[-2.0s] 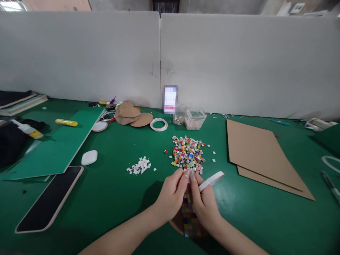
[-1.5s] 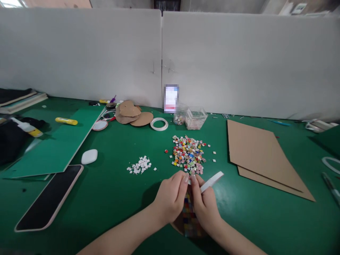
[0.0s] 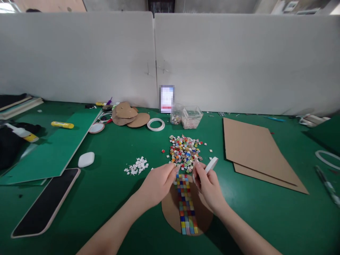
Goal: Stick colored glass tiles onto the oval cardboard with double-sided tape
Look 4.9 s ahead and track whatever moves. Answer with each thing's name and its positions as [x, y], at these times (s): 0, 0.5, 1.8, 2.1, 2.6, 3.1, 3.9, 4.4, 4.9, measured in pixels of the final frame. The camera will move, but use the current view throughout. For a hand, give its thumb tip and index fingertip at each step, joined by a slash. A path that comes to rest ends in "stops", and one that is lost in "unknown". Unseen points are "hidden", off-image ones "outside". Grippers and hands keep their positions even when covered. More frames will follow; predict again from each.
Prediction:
white double-sided tape roll: [210, 167] [205, 169] [201, 167] stops
pale blue glass tile: [176, 166] hidden hidden hidden hidden [176, 194] stops
left hand: [177, 169]/[172, 181] [175, 185]/[173, 192] [174, 191]/[172, 194] [171, 192]/[171, 196] [170, 192]/[171, 195] [168, 188]/[166, 193] [167, 183]/[166, 189] [168, 185]/[168, 190] [168, 187]/[168, 193]
right hand: [195, 163]/[195, 178] [189, 166]/[190, 180] [187, 164]/[188, 177] stops

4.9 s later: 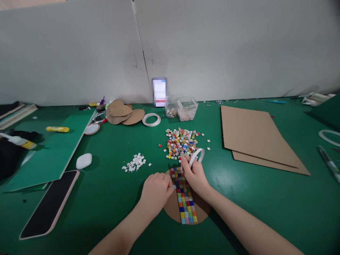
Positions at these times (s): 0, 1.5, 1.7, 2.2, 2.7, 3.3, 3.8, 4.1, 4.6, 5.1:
left hand: [167, 181]/[167, 187] [166, 192]/[169, 184] [168, 191]/[172, 185] [169, 192]/[173, 186] [170, 192]/[172, 187] [169, 192]/[172, 186] [175, 178]/[178, 161] [177, 180]/[177, 162] [178, 184]/[175, 168] [177, 186]/[173, 166]

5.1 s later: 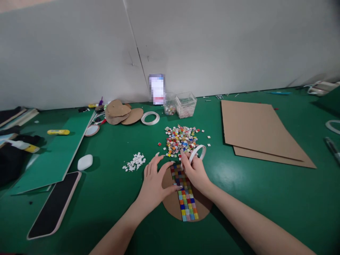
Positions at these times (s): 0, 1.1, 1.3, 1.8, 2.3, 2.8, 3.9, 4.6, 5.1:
white double-sided tape roll: [198, 155] [197, 155] [197, 155] [197, 155] [197, 155] [198, 155] [197, 155] [194, 160] [194, 163]
left hand: [178, 184]/[173, 164] [169, 187]/[170, 183] [169, 187]/[170, 184] [170, 187]/[171, 184] [170, 187]/[171, 183] [173, 178]/[170, 180] [170, 187]/[172, 184] [170, 187]/[172, 184] [168, 187]/[166, 183]
right hand: [182, 154]/[184, 166] [182, 155]/[185, 166] [182, 154]/[184, 166] [182, 155]/[184, 166] [182, 155]/[185, 166] [182, 154]/[185, 165] [182, 154]/[184, 166] [172, 180]/[182, 171] [172, 180]/[181, 173]

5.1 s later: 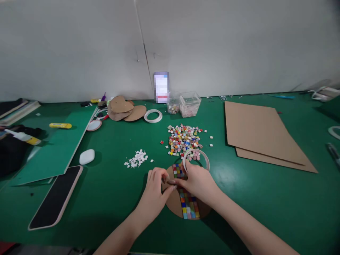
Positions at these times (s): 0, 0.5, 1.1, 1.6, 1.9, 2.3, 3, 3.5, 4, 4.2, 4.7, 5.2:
white double-sided tape roll: [197, 162] [196, 162] [195, 163] [202, 158] [200, 159] [196, 161] [196, 165] [195, 164] [195, 164] [195, 163] [197, 162] [214, 149]
left hand: [170, 184]/[168, 181] [171, 185]/[168, 183] [160, 170]/[158, 169] [173, 188]/[176, 181] [170, 187]/[174, 182] [170, 189]/[174, 183] [170, 190]/[173, 183] [170, 190]/[173, 184] [163, 178]/[164, 171] [153, 160]/[147, 153] [141, 151]/[139, 152] [176, 155]/[167, 155]
right hand: [174, 178]/[183, 172] [175, 178]/[183, 174] [172, 183]/[184, 176] [185, 159]/[189, 168] [184, 160]/[187, 168] [182, 163]/[186, 169] [177, 179]/[187, 175] [176, 178]/[186, 175] [173, 179]/[185, 175] [171, 181]/[186, 175] [172, 177]/[186, 174] [198, 152]/[199, 162]

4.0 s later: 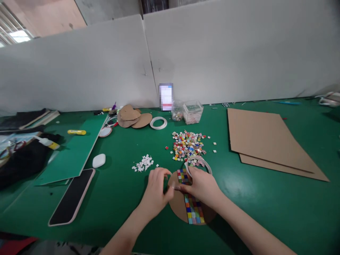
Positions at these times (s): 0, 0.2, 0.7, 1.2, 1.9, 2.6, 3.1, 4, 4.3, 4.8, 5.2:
white double-sided tape roll: [199, 169] [199, 168] [200, 167] [216, 154] [214, 155] [208, 157] [195, 166] [192, 166] [191, 168] [207, 155] [216, 149]
blue glass tile: hidden hidden hidden hidden [171, 153] [177, 161] [187, 170] [190, 170] [193, 173] [212, 160] hidden
left hand: [168, 182]/[169, 175] [159, 164]/[153, 157] [148, 156]/[146, 156] [180, 160]/[172, 160] [171, 154]/[169, 163] [177, 157]/[173, 171] [188, 168]/[186, 180] [190, 170]/[187, 181] [189, 169]/[183, 181] [187, 168]/[183, 183] [189, 170]/[190, 174]
right hand: [177, 184]/[189, 179] [176, 185]/[190, 180] [177, 181]/[190, 179] [201, 157]/[202, 166] [201, 157]/[204, 166] [195, 160]/[199, 167] [186, 176]/[193, 179] [186, 173]/[189, 177] [186, 173]/[189, 182] [196, 160]/[203, 167] [197, 153]/[202, 146]

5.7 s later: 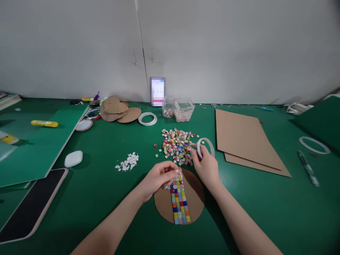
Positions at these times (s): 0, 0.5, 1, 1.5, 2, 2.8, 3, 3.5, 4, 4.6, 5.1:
white double-sided tape roll: [206, 149] [208, 150] [187, 168] [182, 182] [182, 171] [187, 170] [188, 171] stops
left hand: [179, 171]/[178, 175] [175, 163]/[175, 168] [172, 165]/[175, 167] [171, 176]/[177, 164] [171, 175]/[180, 165] [174, 176]/[179, 162] [175, 178]/[182, 164] [174, 177]/[180, 164] [177, 182]/[183, 166] [177, 182]/[183, 166] [174, 177]/[179, 164]
right hand: [193, 150]/[193, 148] [198, 149]/[199, 151] [199, 170]/[187, 169] [178, 172]/[179, 193] [176, 174]/[176, 190] [178, 174]/[174, 185] [179, 175]/[172, 185] [177, 178]/[175, 189] stops

